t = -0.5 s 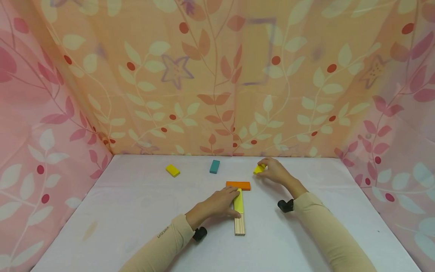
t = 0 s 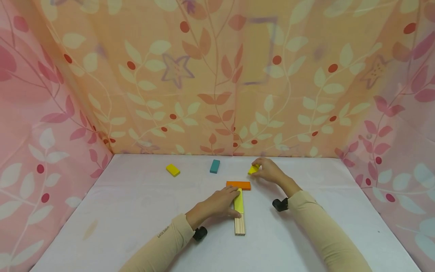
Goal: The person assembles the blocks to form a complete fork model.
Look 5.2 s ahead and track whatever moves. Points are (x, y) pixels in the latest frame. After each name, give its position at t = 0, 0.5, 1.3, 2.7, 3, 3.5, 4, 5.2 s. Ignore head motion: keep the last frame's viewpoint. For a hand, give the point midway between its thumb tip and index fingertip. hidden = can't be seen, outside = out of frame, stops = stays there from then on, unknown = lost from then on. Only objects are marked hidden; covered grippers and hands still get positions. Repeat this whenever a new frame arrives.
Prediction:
small yellow block: (254, 170) (249, 172) (247, 175) stops
right hand: (251, 171) (246, 174) (245, 177) (245, 177) (245, 178) (245, 178) (242, 174) (215, 165)

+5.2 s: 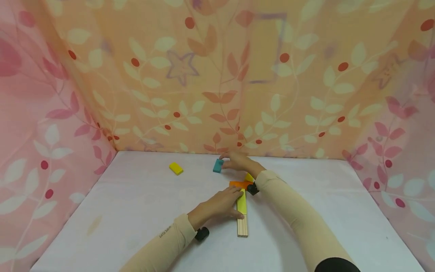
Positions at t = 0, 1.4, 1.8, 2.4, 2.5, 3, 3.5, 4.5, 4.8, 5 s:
small teal block: (218, 165) (218, 166) (218, 166) (219, 167) (220, 167) (224, 165) (229, 163) (237, 166) (239, 169) (240, 171)
right hand: (219, 165) (215, 169) (216, 169) (217, 169) (217, 169) (221, 168) (226, 165) (235, 169) (237, 171) (238, 173)

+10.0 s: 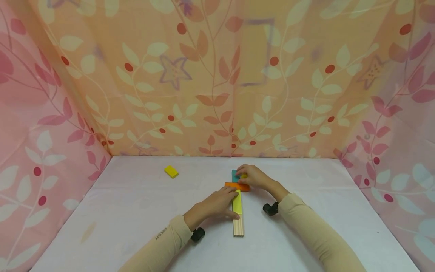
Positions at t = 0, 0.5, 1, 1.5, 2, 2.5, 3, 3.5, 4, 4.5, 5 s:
left hand: (239, 207) (239, 207) (238, 207) (231, 202) (220, 192) (206, 181) unknown
right hand: (236, 180) (237, 183) (238, 187) (237, 193) (234, 201) (234, 205) stops

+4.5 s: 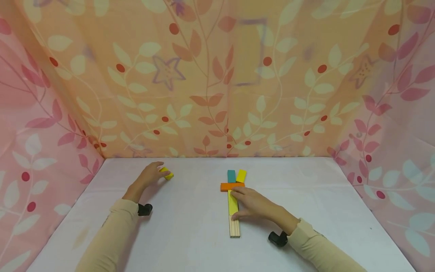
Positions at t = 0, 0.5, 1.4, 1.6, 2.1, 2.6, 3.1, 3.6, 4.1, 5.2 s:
small yellow block: (167, 173) (166, 173) (167, 172) (167, 173) (168, 173) (167, 173) (170, 173) (178, 170) (185, 169) (205, 172)
left hand: (164, 169) (164, 172) (165, 173) (166, 173) (165, 174) (165, 173) (168, 173) (177, 170) (185, 169) (205, 171)

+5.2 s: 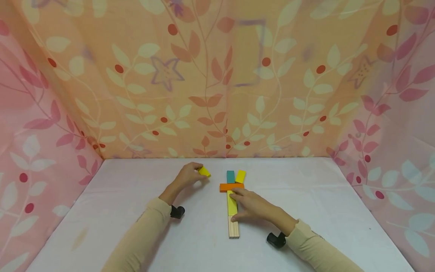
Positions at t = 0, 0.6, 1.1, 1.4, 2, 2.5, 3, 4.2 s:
small yellow block: (204, 172) (212, 174) (217, 175) (219, 173) (220, 174) stops
left hand: (204, 172) (213, 176) (219, 175) stops

